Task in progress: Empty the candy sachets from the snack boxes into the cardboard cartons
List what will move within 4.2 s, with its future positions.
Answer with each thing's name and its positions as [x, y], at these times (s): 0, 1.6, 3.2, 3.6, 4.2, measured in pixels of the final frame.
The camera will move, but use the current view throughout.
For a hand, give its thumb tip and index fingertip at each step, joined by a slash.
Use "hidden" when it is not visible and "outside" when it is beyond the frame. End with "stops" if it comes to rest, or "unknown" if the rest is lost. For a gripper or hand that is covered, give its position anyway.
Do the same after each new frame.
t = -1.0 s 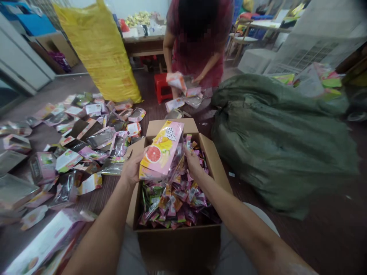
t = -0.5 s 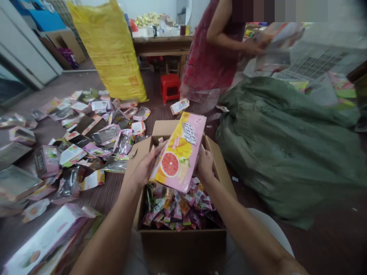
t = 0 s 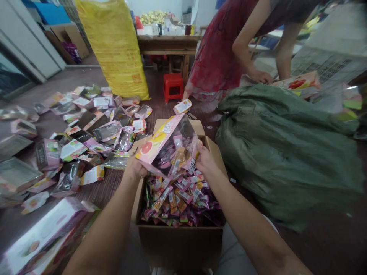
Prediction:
pink and yellow grapefruit snack box: [166, 147] [158, 147] [218, 150] hidden hidden
left hand: [146, 141]/[157, 141] [147, 154]/[145, 143] unknown
right hand: [195, 141]/[195, 144] [176, 176]/[177, 168] [237, 151]/[224, 146] unknown

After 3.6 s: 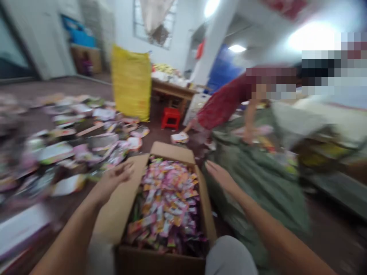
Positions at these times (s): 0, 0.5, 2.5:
purple passion fruit snack box: [22, 231] [22, 231] [181, 185]
left hand: [134, 171]/[132, 167] outside/[0, 222] unknown

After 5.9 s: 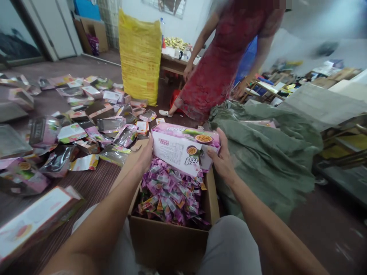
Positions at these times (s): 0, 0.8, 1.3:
purple passion fruit snack box: [185, 148] [181, 145] [177, 141]
left hand: [150, 134]/[161, 137] [163, 154]/[156, 136] [156, 144]/[151, 142]

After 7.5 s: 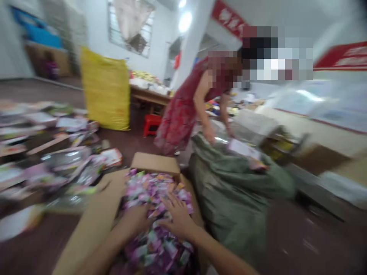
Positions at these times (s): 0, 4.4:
right hand: [162, 217]/[163, 196] [130, 205]/[131, 198]

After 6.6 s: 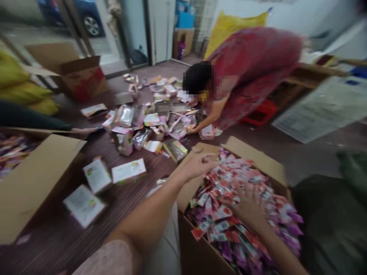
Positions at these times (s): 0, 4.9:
green and pink guava snack box: [128, 171] [295, 180]

